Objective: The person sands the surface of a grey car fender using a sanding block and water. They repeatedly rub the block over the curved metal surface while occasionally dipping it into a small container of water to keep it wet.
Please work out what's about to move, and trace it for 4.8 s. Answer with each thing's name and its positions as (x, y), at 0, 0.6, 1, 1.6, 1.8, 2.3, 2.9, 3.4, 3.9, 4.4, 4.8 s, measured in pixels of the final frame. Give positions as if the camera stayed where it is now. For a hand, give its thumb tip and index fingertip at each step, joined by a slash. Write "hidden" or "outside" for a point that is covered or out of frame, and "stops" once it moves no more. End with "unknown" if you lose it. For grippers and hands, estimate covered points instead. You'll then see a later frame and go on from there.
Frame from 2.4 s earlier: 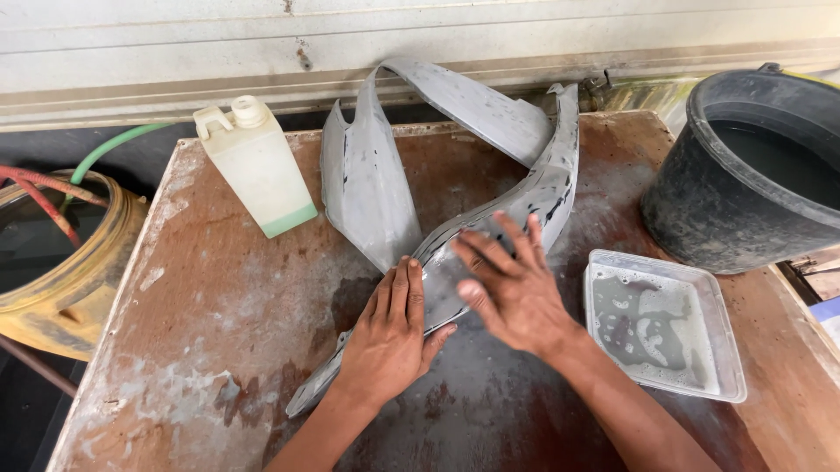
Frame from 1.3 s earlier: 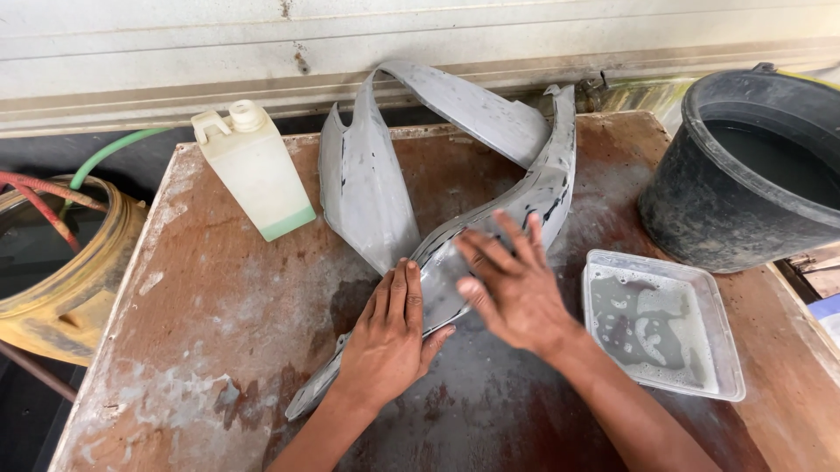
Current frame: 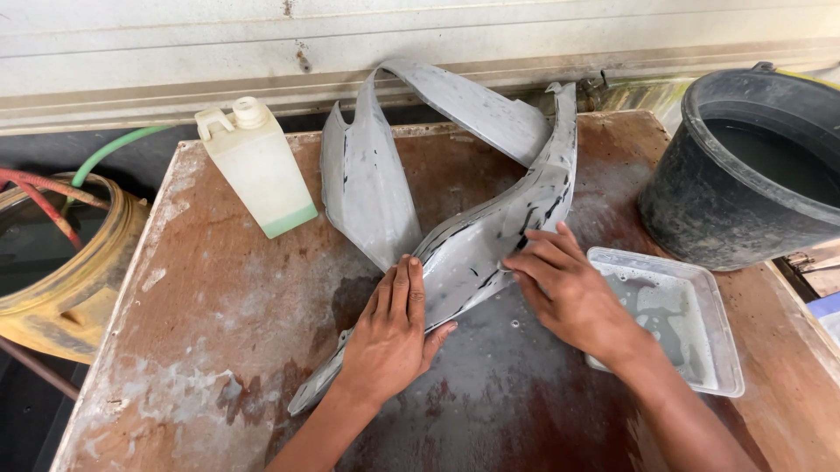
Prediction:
small grey sanding block: (522, 243) (482, 259) (453, 271) (488, 236) (499, 225) hidden hidden hidden (432, 287) hidden hidden
left hand: (453, 322)/(411, 263) (454, 321)/(411, 263) (450, 322)/(409, 263) (448, 321)/(408, 262) (451, 321)/(410, 262) (453, 320)/(410, 262) (452, 320)/(411, 261) (452, 320)/(417, 259) (440, 323)/(397, 262) (378, 345)/(366, 275) (396, 351)/(363, 291)
right hand: (525, 284)/(508, 265) (619, 289)/(616, 279) (453, 311)/(439, 271) (449, 355)/(434, 295) (493, 270)/(495, 233) (487, 276)/(491, 217) (465, 325)/(455, 255) (458, 326)/(444, 269) (445, 360)/(426, 298) (458, 319)/(420, 313) (429, 355)/(404, 312)

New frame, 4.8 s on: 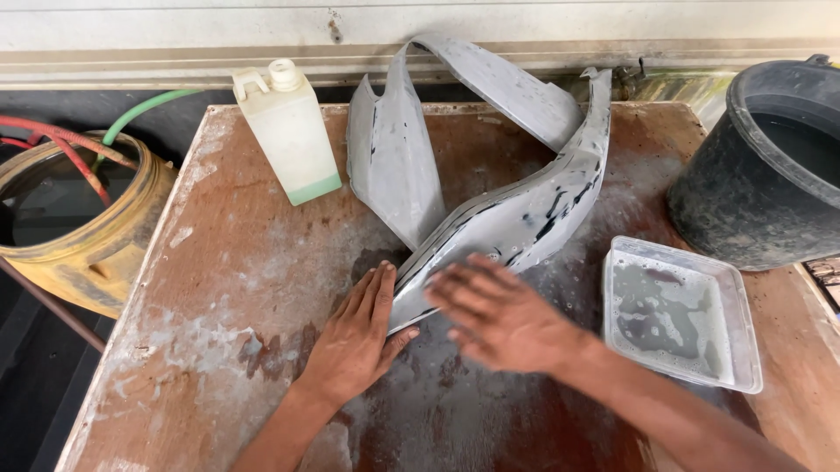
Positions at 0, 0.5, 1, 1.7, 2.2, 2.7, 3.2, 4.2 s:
small grey sanding block: hidden hidden (433, 272) hidden hidden hidden (531, 200) (506, 232)
left hand: (415, 329)/(386, 267) (417, 326)/(394, 266) (430, 327)/(399, 257) (442, 314)/(407, 254) (466, 308)/(419, 265) (461, 316)/(456, 264) (446, 316)/(469, 270) (449, 318)/(467, 270)
right hand: (450, 334)/(427, 290) (427, 363)/(412, 303) (423, 357)/(421, 291) (469, 304)/(448, 253) (473, 307)/(450, 268) (516, 271)/(506, 222) (533, 254)/(525, 207) (502, 305)/(496, 241)

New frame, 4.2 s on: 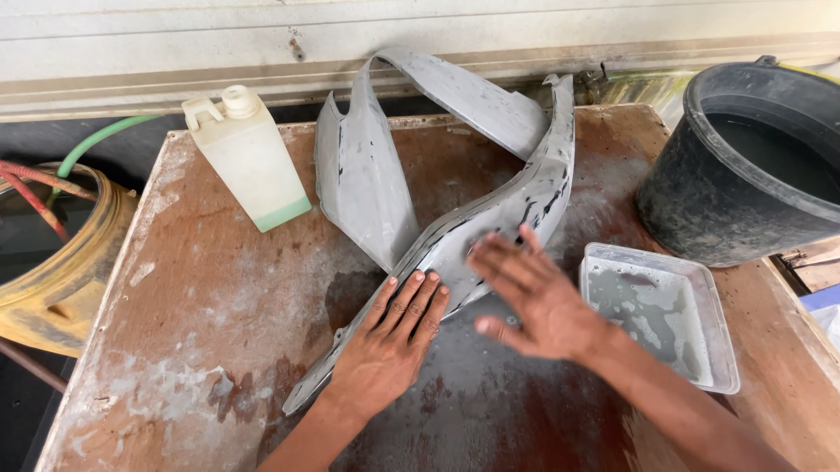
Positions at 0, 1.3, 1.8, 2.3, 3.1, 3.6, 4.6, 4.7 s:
small grey sanding block: (476, 246) hidden hidden (469, 275) (478, 243) (464, 267) (486, 226) (488, 222)
right hand: (477, 322)/(467, 256) (486, 305)/(476, 243) (476, 346)/(461, 278) (474, 356)/(463, 289) (476, 319)/(468, 253) (469, 353)/(456, 283) (482, 292)/(468, 238) (488, 274)/(484, 220)

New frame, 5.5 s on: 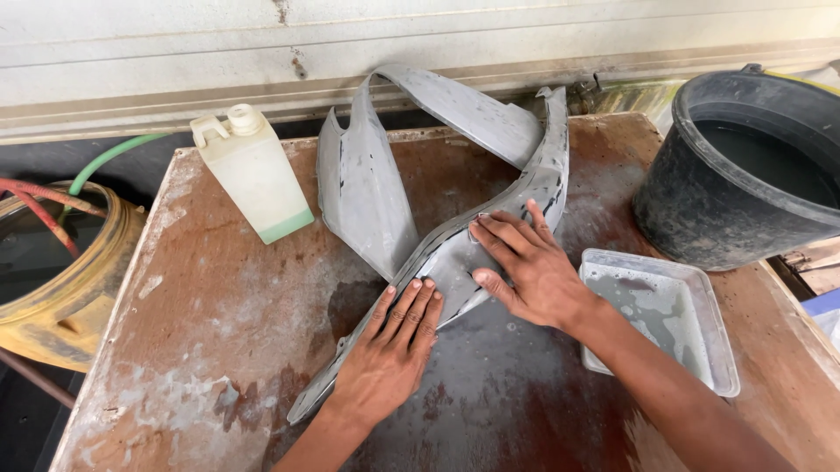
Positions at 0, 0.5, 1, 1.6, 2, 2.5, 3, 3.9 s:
small grey sanding block: (478, 227) hidden hidden (433, 280) (436, 271) hidden hidden (494, 228)
left hand: (431, 340)/(435, 295) (432, 340)/(420, 291) (433, 338)/(417, 288) (434, 338)/(415, 289) (434, 339)/(416, 288) (432, 337)/(418, 287) stops
right hand: (477, 275)/(475, 224) (457, 307)/(451, 245) (465, 326)/(459, 278) (445, 352)/(425, 293) (450, 338)/(429, 282) (477, 293)/(460, 246) (488, 269)/(476, 228) (493, 276)/(488, 231)

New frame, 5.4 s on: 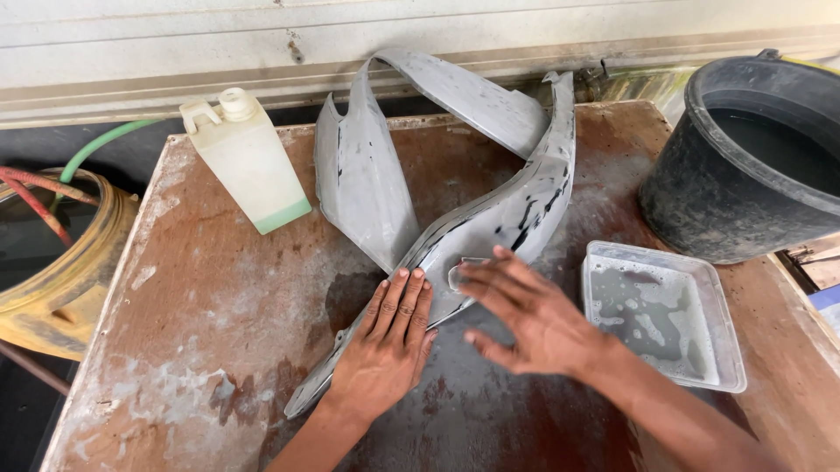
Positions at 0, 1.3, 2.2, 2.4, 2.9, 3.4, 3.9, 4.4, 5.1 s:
small grey sanding block: (463, 274) (478, 252) (493, 236) (470, 258) (491, 232) (497, 233) (479, 245) (470, 251) (484, 233)
right hand: (466, 335)/(456, 281) (484, 296)/(478, 253) (488, 309)/(488, 242) (475, 340)/(466, 267) (491, 308)/(486, 241) (491, 310)/(489, 247) (476, 320)/(463, 259) (477, 325)/(473, 269) (484, 291)/(487, 244)

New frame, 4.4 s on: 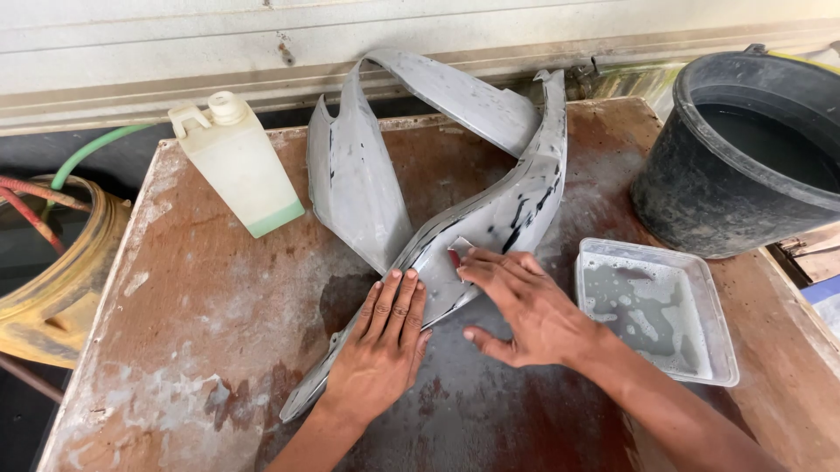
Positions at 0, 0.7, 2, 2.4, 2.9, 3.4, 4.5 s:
small grey sanding block: (461, 252) (474, 233) (463, 253) (460, 258) (484, 228) (494, 222) (469, 243)
right hand: (470, 325)/(463, 269) (476, 291)/(477, 244) (476, 327)/(457, 274) (474, 328)/(454, 276) (492, 295)/(478, 248) (494, 294)/(486, 245) (482, 310)/(465, 265)

